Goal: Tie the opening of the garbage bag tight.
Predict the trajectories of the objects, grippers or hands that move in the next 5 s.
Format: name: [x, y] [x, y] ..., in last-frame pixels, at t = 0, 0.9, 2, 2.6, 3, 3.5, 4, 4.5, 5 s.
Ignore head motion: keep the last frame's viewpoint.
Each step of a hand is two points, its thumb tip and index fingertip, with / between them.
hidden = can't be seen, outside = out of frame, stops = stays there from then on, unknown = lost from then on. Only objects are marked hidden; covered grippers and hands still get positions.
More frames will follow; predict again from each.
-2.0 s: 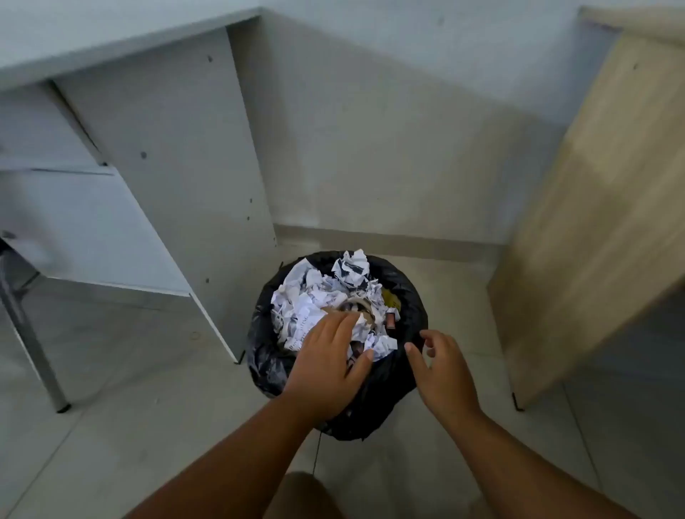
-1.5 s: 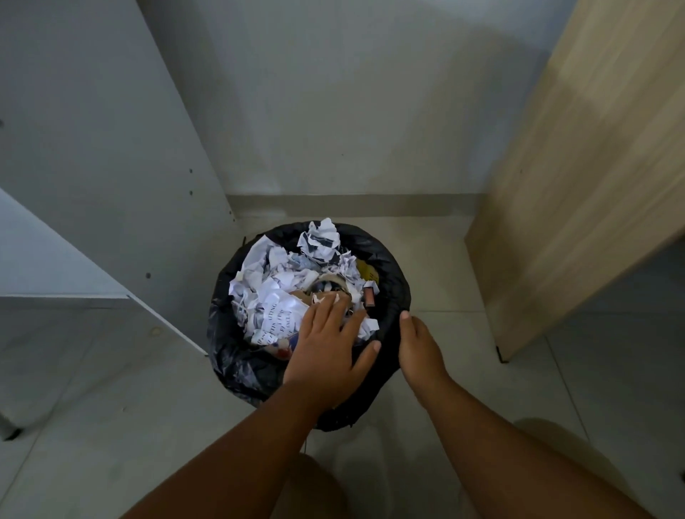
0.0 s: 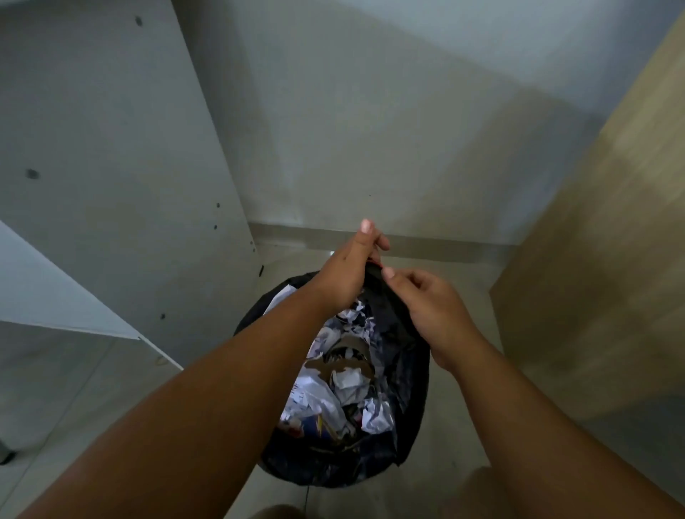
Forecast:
black garbage bag with red drawstring: [337, 375] [324, 362] [334, 385] [325, 377] [316, 375] [320, 369] [342, 356] [333, 351] [329, 359]
left hand: [366, 216]/[389, 253] [300, 227]/[320, 277] [268, 311]/[271, 305] [230, 331]/[229, 325] [213, 337]/[214, 321] [210, 311]/[216, 328] [183, 350]/[224, 342] [202, 424]/[239, 428] [253, 392]/[251, 398]
right hand: [384, 265]/[380, 287] [367, 234]/[367, 250] [294, 290]/[295, 287] [267, 287]/[261, 276] [259, 282]/[262, 287] [243, 306]/[221, 269] [236, 430]/[261, 393] [280, 432]/[277, 444] [278, 473]/[285, 440]

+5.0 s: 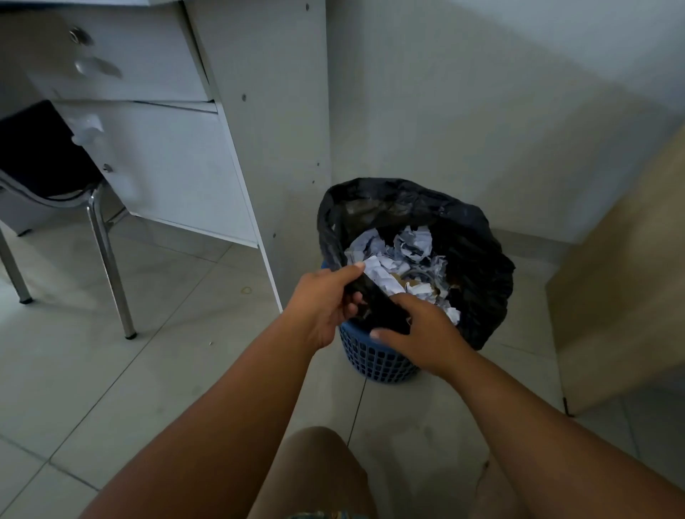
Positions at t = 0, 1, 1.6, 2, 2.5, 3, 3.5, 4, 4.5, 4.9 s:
black garbage bag with red drawstring: [417, 262] [414, 267] [410, 264] [407, 270] [406, 267] [409, 259] [413, 271] [406, 261] [411, 276] [415, 280]
left hand: [364, 266]/[358, 276] [374, 228]/[368, 229] [349, 244]/[355, 240] [344, 242]/[344, 231] [317, 216]/[325, 215] [319, 214]/[317, 206] [324, 214]/[321, 192] [283, 187]/[282, 176] [290, 230]/[282, 245] [297, 245]/[291, 265]
right hand: [372, 330]/[378, 312] [430, 246]/[424, 245] [415, 238]/[436, 256] [361, 237]/[372, 250] [333, 238]/[340, 227] [336, 219]/[335, 225] [338, 208]/[339, 207] [279, 238]/[284, 190] [345, 240]/[352, 259] [395, 267]/[402, 281]

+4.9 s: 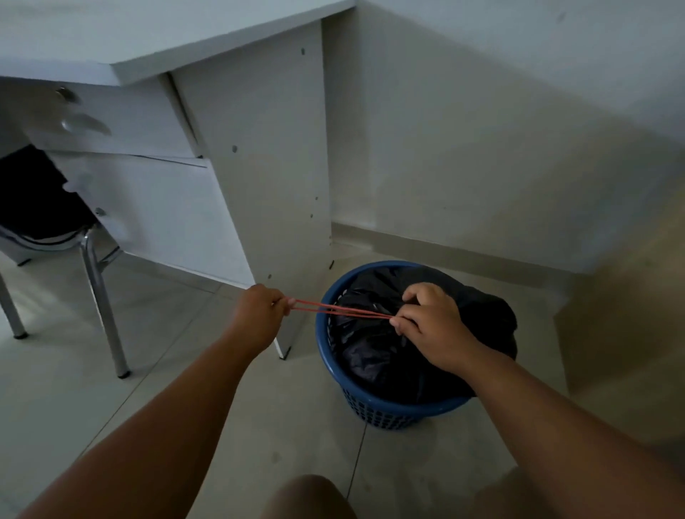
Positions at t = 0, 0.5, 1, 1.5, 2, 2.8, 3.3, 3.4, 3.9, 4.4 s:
black garbage bag with red drawstring: [415, 334] [424, 335] [426, 335] [449, 326] [450, 326] [413, 338] [410, 337] stops
left hand: [290, 295]/[284, 316] [428, 301]/[414, 270] [498, 331]/[479, 292] [536, 314]/[505, 261] [535, 281]/[527, 245] [409, 317]/[408, 309] [415, 311]/[414, 301] [414, 312]/[412, 303] [403, 317]/[411, 307] [387, 343]/[374, 303]
right hand: [393, 319]/[401, 333] [460, 304]/[460, 292] [502, 346]/[494, 348] [548, 291]/[542, 273] [540, 245]/[533, 232] [482, 321]/[480, 314] [460, 292]/[481, 306] [453, 289]/[472, 303] [426, 316]/[422, 327] [430, 294]/[424, 311]

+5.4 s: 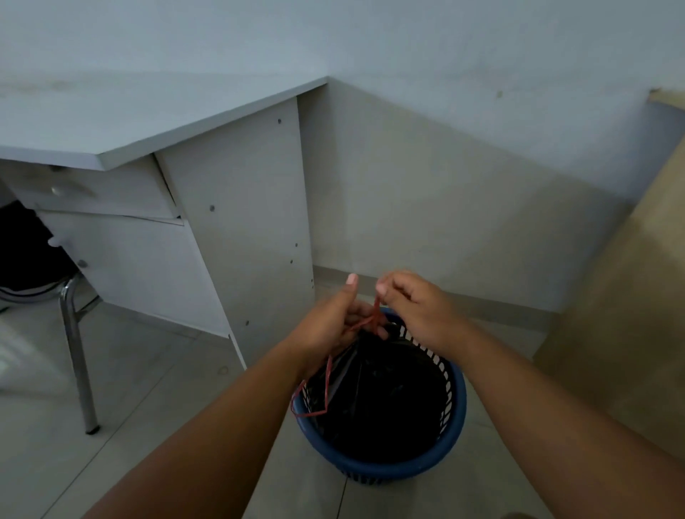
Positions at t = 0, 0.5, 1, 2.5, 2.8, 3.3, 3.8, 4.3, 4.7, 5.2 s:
black garbage bag with red drawstring: [377, 394] [381, 397] [383, 395] [388, 400] [388, 408] [386, 399] [384, 402] [384, 404] [386, 398] [380, 380]
left hand: [354, 275]/[387, 321] [368, 318]/[366, 306] [355, 304]/[361, 319] [369, 328]/[373, 339] [383, 326]/[378, 339] [384, 352]/[382, 374] [375, 343]/[381, 355] [367, 363]/[369, 372] [373, 354]/[366, 373] [356, 451]/[312, 358]
right hand: [378, 286]/[378, 302] [377, 288]/[379, 313] [374, 311]/[377, 302] [381, 350]/[391, 326] [378, 384]/[378, 361] [388, 338]/[393, 341] [375, 384]/[377, 347] [381, 364]/[389, 343] [370, 379]/[380, 371] [368, 352]/[389, 375]

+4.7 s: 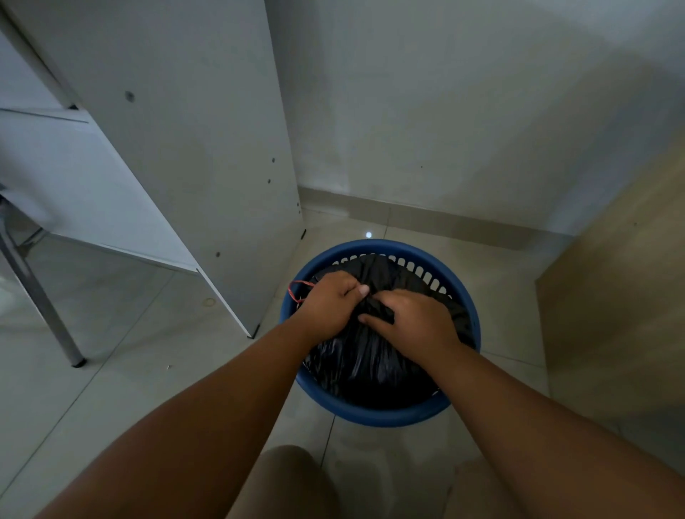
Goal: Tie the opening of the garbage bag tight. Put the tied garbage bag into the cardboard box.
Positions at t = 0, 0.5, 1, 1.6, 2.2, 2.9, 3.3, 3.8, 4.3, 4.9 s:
black garbage bag with red drawstring: [377, 335] [370, 317] [370, 310] [409, 220] hidden hidden hidden hidden hidden outside
left hand: [364, 288]/[355, 308] [343, 392]/[293, 292] [340, 391]/[297, 286] [303, 169]/[286, 149] unknown
right hand: [359, 315]/[371, 305] [357, 285]/[380, 311] [372, 253]/[398, 284] [461, 4]/[461, 83] unknown

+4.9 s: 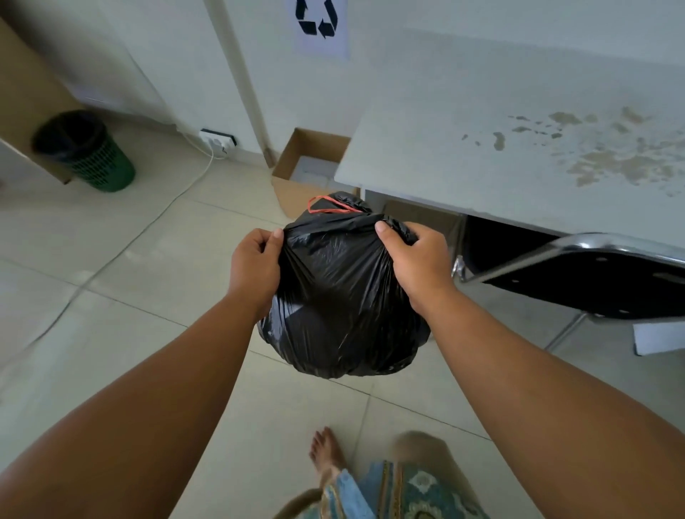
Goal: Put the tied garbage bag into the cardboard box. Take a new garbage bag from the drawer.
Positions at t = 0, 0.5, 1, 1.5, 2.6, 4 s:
black garbage bag with red drawstring: [342, 289] [222, 165] [226, 65] [275, 69] [299, 145] [236, 107]
left hand: [277, 228]/[286, 246] [191, 134]/[198, 151] [216, 52]/[218, 66] [270, 57]/[271, 68] [303, 137]/[304, 138] [263, 179]/[275, 178]
right hand: [381, 223]/[382, 244] [264, 126]/[270, 148] [264, 39]/[269, 60] [305, 52]/[303, 65] [315, 150]/[327, 150] [266, 238]/[274, 249]

